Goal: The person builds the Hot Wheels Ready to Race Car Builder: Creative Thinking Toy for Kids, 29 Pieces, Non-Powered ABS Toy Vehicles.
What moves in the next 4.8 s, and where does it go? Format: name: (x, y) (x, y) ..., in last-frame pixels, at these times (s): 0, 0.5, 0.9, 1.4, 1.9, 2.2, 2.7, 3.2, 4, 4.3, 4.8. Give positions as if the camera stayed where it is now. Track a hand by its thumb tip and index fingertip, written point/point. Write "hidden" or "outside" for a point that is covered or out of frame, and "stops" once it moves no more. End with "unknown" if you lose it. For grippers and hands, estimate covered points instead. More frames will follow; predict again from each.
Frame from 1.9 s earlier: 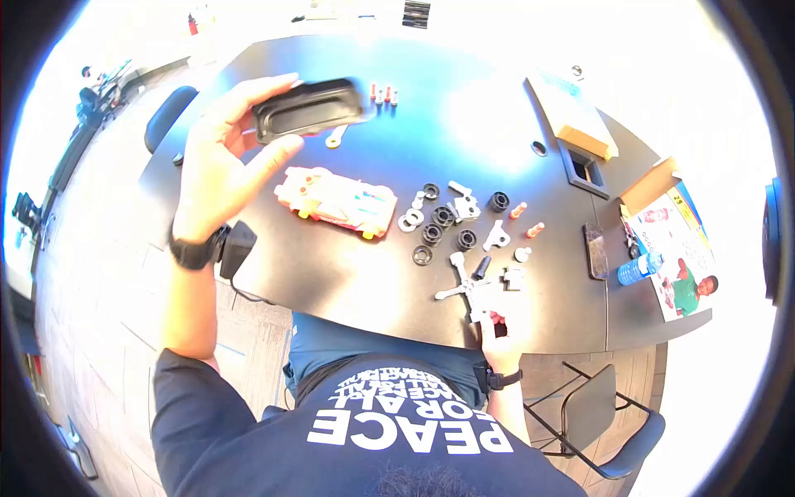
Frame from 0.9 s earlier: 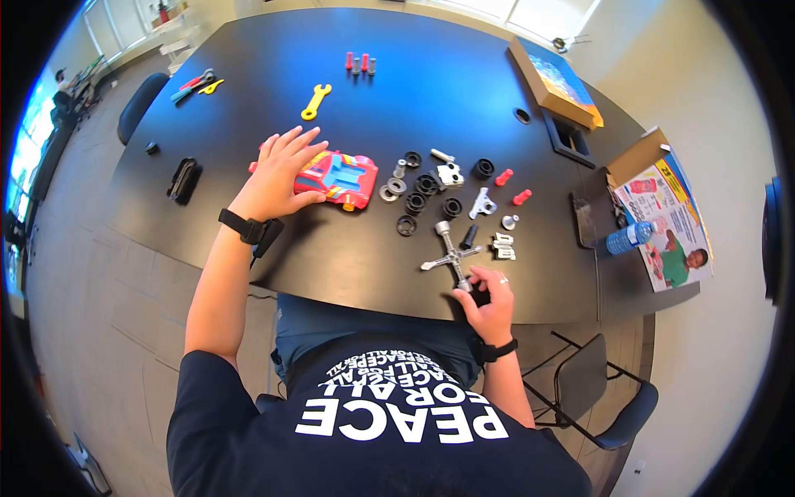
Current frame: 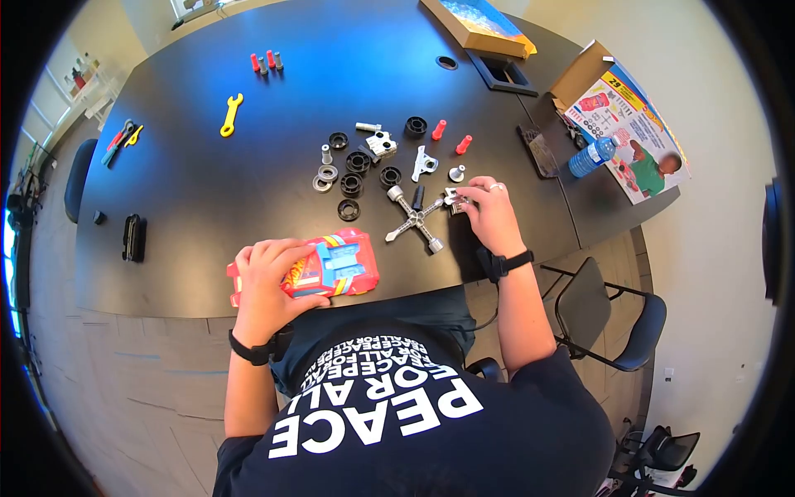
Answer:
red toy car body: (306, 267) (306, 269) (308, 267) (303, 275) (318, 273) (288, 283) (256, 269) (272, 274) (266, 272) stops
chrome toy engine piece with pipes: (456, 200) (427, 200) (480, 194) stops
black toy wheel: (350, 185) (350, 185) (350, 185) (350, 185) (350, 185) (350, 185) (351, 189) (298, 206) (272, 212) (275, 213) (279, 213)
left hand: (329, 299)/(307, 245) (334, 297)/(320, 243) (338, 292)/(324, 240) (339, 297)/(323, 240) (315, 328)/(301, 245) (302, 313)/(271, 239) (254, 287)/(254, 232) (284, 314)/(269, 230) (266, 335)/(250, 240) (272, 339)/(249, 242) (273, 341)/(253, 241)
right hand: (468, 200)/(463, 188) (438, 207)/(440, 196) (475, 182)/(480, 172) (391, 152)/(391, 138) (414, 196)/(414, 179) (383, 179)/(381, 155) (368, 181)/(344, 178) (313, 220)/(291, 192) (349, 182)/(333, 173) (333, 175)/(330, 174) (317, 178)/(305, 159)

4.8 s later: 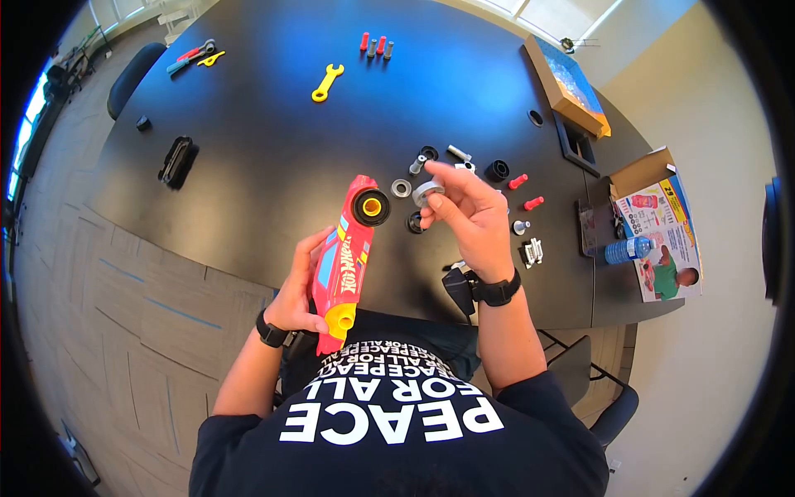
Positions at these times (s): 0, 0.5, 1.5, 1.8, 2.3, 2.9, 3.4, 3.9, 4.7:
silver wheel rim: (429, 194) (382, 208) (376, 201) (379, 204) stops
left hand: (325, 331)/(325, 220) (329, 331)/(329, 220) (334, 325)/(327, 219) stops
right hand: (432, 192)/(428, 169) (397, 196)/(383, 182) (374, 215)/(376, 184) (375, 224)/(382, 186) (386, 221)/(384, 186) (389, 219)/(387, 188) (387, 220)/(376, 186) (390, 225)/(374, 197) (380, 217)/(378, 182)

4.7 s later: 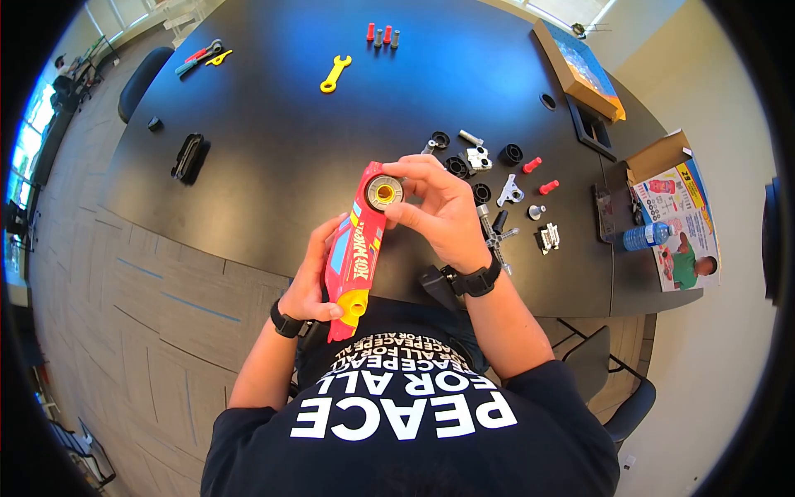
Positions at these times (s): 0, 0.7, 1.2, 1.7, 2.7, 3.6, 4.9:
red toy car body: (356, 251) (359, 249) (356, 246) (353, 246) (356, 248) (360, 246) (374, 252)
black toy wheel: (384, 193) (385, 188) (380, 188) (370, 186) (382, 189) (385, 189) (413, 201)
silver wheel rim: (385, 193) (387, 188) (382, 188) (371, 187) (383, 189) (386, 189) (416, 201)
silver toy bolt: (471, 138) (471, 138) (471, 138) (471, 138) (453, 137) (385, 190) (419, 203)
gray cross wrench: (493, 241) (493, 241) (493, 241) (493, 241) (493, 241) (494, 241) (476, 205)
left hand: (344, 309)/(339, 208) (347, 304)/(339, 206) (343, 306)/(338, 207) (333, 311)/(336, 208) (339, 313)/(337, 207) (346, 307)/(341, 208) (359, 312)/(359, 214)
right hand: (387, 200)/(384, 165) (418, 198)/(414, 206) (455, 186)/(454, 209) (530, 202)/(529, 188) (464, 141)/(467, 132) (493, 258)/(514, 249) (508, 215)/(508, 199)

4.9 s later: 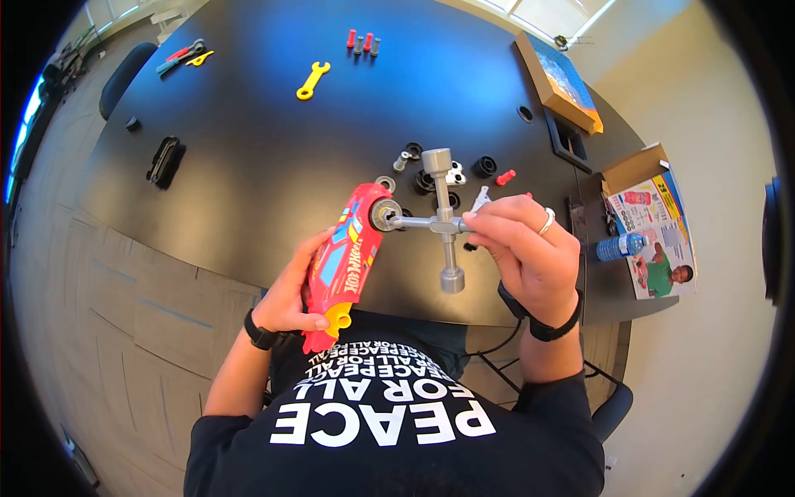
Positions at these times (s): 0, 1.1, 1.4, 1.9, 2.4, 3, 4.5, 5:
red toy car body: (344, 263) (354, 265) (354, 264) (309, 242) (340, 258) (336, 255) (315, 244) (320, 243)
black toy wheel: (384, 214) (397, 217) (398, 216) (318, 176) (370, 203) (363, 196) (320, 172) (332, 174)
black toy wheel: (425, 181) (425, 181) (425, 181) (425, 181) (425, 181) (425, 181) (419, 180) (328, 295)
silver wheel rim: (386, 214) (401, 218) (401, 218) (319, 176) (372, 203) (364, 196) (321, 173) (334, 173)
silver toy bolt: (390, 215) (404, 218) (404, 217) (320, 175) (369, 202) (361, 194) (321, 171) (336, 171)
gray cross wrench: (445, 224) (438, 223) (440, 224) (472, 243) (459, 251) stops
left hand: (330, 324)/(330, 225) (350, 320)/(343, 226) (349, 318)/(344, 226) (304, 295)/(301, 211) (326, 311)/(322, 217) (325, 308)/(320, 215) (314, 296)/(294, 203) (311, 300)/(304, 204)
right hand: (478, 231)/(477, 217) (443, 227)/(466, 214) (441, 234)/(460, 211) (486, 241)/(488, 240) (415, 259)/(439, 193) (382, 274)/(389, 272) (421, 188)/(417, 164) (342, 312)/(327, 283)

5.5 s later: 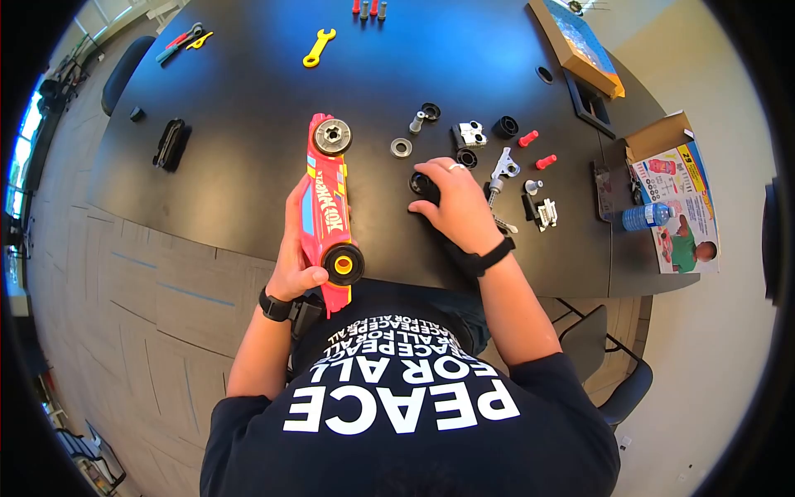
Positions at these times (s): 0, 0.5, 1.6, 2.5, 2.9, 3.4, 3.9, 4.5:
black toy wheel: (330, 137) (329, 137) (334, 133) (335, 136) (341, 135) (342, 134) stops
black toy wheel: (343, 263) (338, 265) (341, 260) (347, 260) (347, 261) (348, 258) (354, 255) (357, 252)
silver wheel rim: (332, 135) (332, 134) (337, 132) (336, 134) (343, 134) (344, 132) stops
silver toy bolt: (332, 134) (333, 133) (340, 130) (336, 133) (344, 132) (345, 131) stops
black wheel rim: (421, 184) (381, 242) (350, 259) (346, 263) (352, 263) (353, 258) (356, 258) (362, 254)
black toy bolt: (528, 207) (528, 207) (528, 207) (531, 205) (529, 198) (350, 258) (357, 258) (364, 255)
left hand: (326, 268)/(313, 172) (319, 281)/(305, 168) (340, 278)/(307, 166) (335, 281)/(312, 174) (338, 280)/(308, 172) (341, 276)/(310, 168) (345, 274)/(313, 168) (350, 272)/(311, 167)
right hand: (418, 198)/(421, 166) (384, 229)/(370, 215) (348, 244)/(353, 238) (528, 211)/(539, 198) (528, 203)/(527, 189) (375, 267)/(356, 255) (412, 242)/(409, 209) (490, 232)/(502, 222)

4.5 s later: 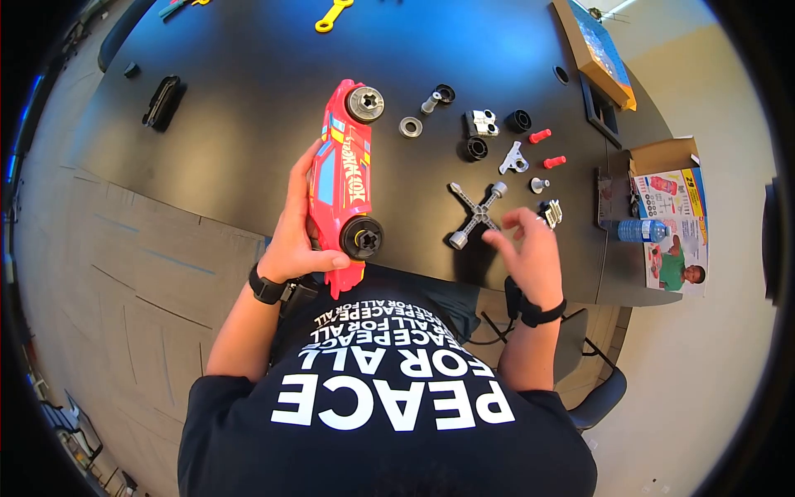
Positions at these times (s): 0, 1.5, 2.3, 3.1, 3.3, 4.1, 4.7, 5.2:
red toy car body: (345, 184) (356, 185) (353, 183) (328, 182) (327, 189) (398, 229) (390, 215) (401, 216)
black toy wheel: (363, 104) (393, 115) (391, 112) (325, 99) (310, 108) (388, 202) (430, 254) (441, 258)
black toy wheel: (361, 236) (386, 237) (385, 235) (344, 238) (347, 270) hidden hidden hidden
silver wheel rim: (365, 103) (397, 114) (394, 112) (327, 98) (307, 108) (388, 204) (430, 257) (442, 262)
silver toy bolt: (368, 102) (401, 113) (398, 111) (327, 97) (304, 106) (387, 206) (430, 260) (443, 264)
gray cross wrench: (478, 214) (449, 248) (451, 249) (507, 218) stops
black wheel rim: (364, 237) (390, 237) (389, 235) (346, 239) (347, 272) hidden hidden hidden
black toy bolt: (366, 239) (385, 242) (393, 237) (353, 245) (364, 281) hidden hidden hidden
left hand: (352, 257)/(316, 137) (380, 253)/(328, 141) (380, 254)/(329, 141) (332, 255)/(306, 140) (335, 287)/(304, 149) (333, 244)/(404, 184) (335, 244)/(372, 174) (362, 248)/(394, 175)
right hand: (494, 227)/(507, 218) (460, 261)/(475, 242) (474, 254)/(482, 242) (514, 231)/(523, 231) (513, 231)/(520, 223) (435, 252)/(452, 196) (562, 189)/(565, 177) (554, 217)/(560, 209)

